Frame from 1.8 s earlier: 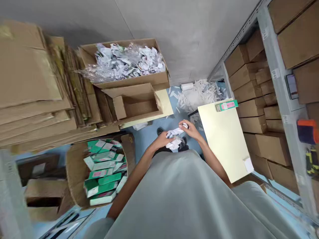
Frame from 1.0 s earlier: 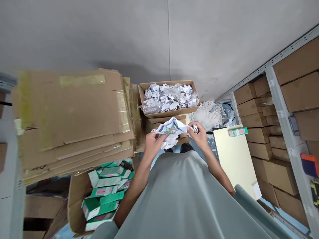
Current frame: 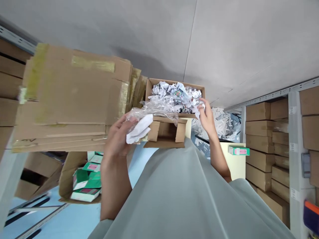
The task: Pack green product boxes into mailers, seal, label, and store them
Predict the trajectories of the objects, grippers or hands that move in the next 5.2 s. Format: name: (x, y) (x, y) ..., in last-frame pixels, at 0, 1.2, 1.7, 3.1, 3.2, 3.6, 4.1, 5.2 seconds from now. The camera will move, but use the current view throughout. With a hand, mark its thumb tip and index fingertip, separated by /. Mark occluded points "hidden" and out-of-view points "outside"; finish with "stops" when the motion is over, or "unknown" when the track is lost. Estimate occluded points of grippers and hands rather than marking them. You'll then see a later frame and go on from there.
small brown cardboard mailer box: (167, 132) (167, 132) (167, 132) (167, 132) (167, 132) (167, 132) (173, 134) (194, 158)
crumpled white paper: (140, 129) (158, 146) (168, 149) (163, 139) (166, 140) (177, 117) hidden hidden
small crumpled paper ball: (201, 106) hidden hidden (165, 129) (165, 129) (165, 129) hidden (195, 148)
clear plastic wrap: (155, 110) (173, 129) (171, 134) (175, 136) (176, 137) (176, 137) (176, 137) (203, 166)
left hand: (140, 117)/(137, 115) (163, 134)/(163, 129) (173, 137)/(169, 130) (162, 133)/(158, 127) (165, 133)/(162, 127) (166, 125)/(163, 117) (173, 128)/(168, 119) (181, 146)/(181, 146)
right hand: (197, 105)/(195, 99) (170, 136)/(174, 120) (172, 128)/(174, 125) (174, 140)/(175, 126) (170, 144)/(170, 129) (182, 120)/(181, 121) (180, 123)/(180, 120) (211, 179)/(206, 183)

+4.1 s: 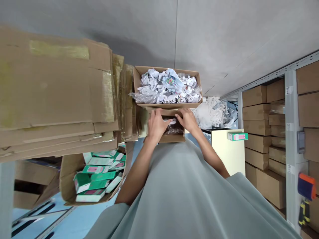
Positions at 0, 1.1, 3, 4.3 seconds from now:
small brown cardboard mailer box: (171, 126) (195, 147) (235, 169) (236, 166)
green and pink product box: (238, 137) (238, 137) hidden (248, 184)
small crumpled paper ball: hidden (195, 138) (245, 169) (245, 169)
clear plastic wrap: (174, 130) (204, 154) (244, 175) hidden
left hand: (170, 120)/(164, 111) (180, 137)/(180, 137) unknown
right hand: (176, 114)/(176, 111) (213, 165)/(209, 169) (239, 178)/(240, 172) (250, 197)/(258, 189)

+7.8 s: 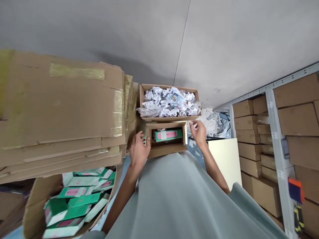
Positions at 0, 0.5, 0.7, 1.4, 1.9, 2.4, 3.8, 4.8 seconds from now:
crumpled blue printed paper: (174, 98) (175, 97) (178, 104) (171, 141) (169, 143) (164, 135) (165, 132) (165, 132)
crumpled white paper wad: hidden hidden hidden hidden hidden hidden (166, 94) (168, 130)
left hand: (148, 138)/(144, 132) (147, 136)/(142, 128) (161, 133)/(151, 120) (168, 147)/(169, 143) (172, 153)/(167, 137) (164, 141)/(161, 133) (159, 139)/(157, 132) (162, 134)/(163, 126)
right hand: (190, 122)/(191, 123) (174, 98)/(176, 97) (178, 106)/(178, 107) (170, 145)/(168, 140) (171, 146)/(163, 139) (168, 137)/(165, 130) (166, 100)/(163, 99) (173, 131)/(170, 126)

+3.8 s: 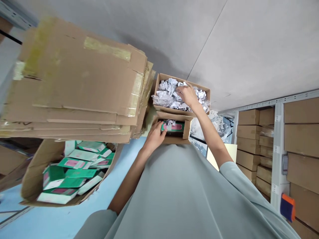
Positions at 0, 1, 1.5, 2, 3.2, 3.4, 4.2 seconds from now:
small brown cardboard mailer box: (173, 128) (176, 128) (176, 128) (175, 129) (230, 179) (239, 192) (242, 191)
green and pink product box: (172, 127) (172, 127) (172, 127) (173, 128) (220, 171) (229, 183) (230, 184)
crumpled blue printed paper: (171, 124) (171, 124) (171, 124) (169, 125) (217, 163) (227, 176) (228, 178)
crumpled white paper wad: (180, 88) (177, 121) (176, 132) (181, 127) (223, 177) (230, 190) hidden
left hand: (165, 129)/(164, 122) (171, 124)/(172, 117) (178, 133)/(176, 133) (167, 135)/(165, 130) (211, 156)/(210, 156) (224, 166)/(222, 166) (224, 174)/(229, 171)
right hand: (180, 93)/(176, 92) (181, 124)/(179, 119) (175, 137)/(176, 129) (181, 133)/(183, 127) (221, 189)/(217, 190) (225, 199)/(222, 199) (224, 198)/(228, 196)

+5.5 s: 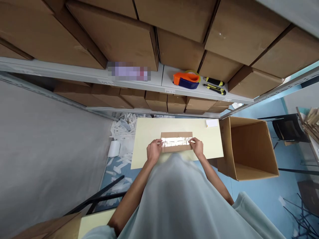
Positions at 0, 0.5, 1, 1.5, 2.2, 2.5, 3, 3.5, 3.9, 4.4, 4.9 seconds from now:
orange and blue tape dispenser: (186, 80) (186, 80) (181, 77) (176, 131) (174, 148) (179, 151) (180, 154) (173, 155) (178, 157) (175, 154) (186, 150)
left hand: (161, 143)/(163, 142) (170, 117)/(172, 115) (178, 104)/(180, 101) (170, 143)/(171, 140) (143, 172)/(143, 164) (144, 182)/(150, 172) (142, 181)/(150, 178) (151, 166)/(157, 166) (161, 155)/(163, 158) (162, 152)/(161, 156) (149, 149)/(147, 153)
right hand: (190, 141)/(189, 142) (188, 105)/(188, 101) (185, 86)/(185, 80) (171, 141)/(173, 132) (177, 158)/(174, 150) (182, 156)/(179, 154) (185, 158)/(180, 158) (182, 160)/(177, 157) (183, 165)/(186, 160) (176, 162)/(182, 154) (187, 157)/(194, 152)

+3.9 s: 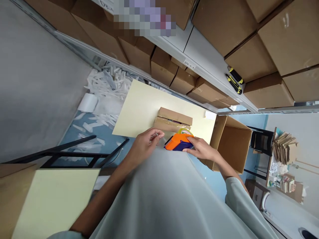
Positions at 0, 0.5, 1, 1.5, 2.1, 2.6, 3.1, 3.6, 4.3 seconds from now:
orange and blue tape dispenser: (179, 141) (177, 138) (187, 136) (184, 124) (182, 125) (181, 126) (184, 127) (207, 130) (196, 135)
left hand: (164, 134)/(163, 137) (165, 131)/(160, 134) (149, 123)/(145, 126) (153, 113)/(148, 114) (158, 115)/(153, 117) (160, 117)/(159, 118) (159, 117)/(158, 117) stops
right hand: (182, 151)/(184, 146) (175, 145)/(181, 139) (186, 143)/(193, 140) (183, 130)/(188, 128) (179, 130)/(184, 128) (177, 132)/(185, 130) (182, 134)/(187, 132) (205, 135)/(209, 135) (193, 135)/(195, 136)

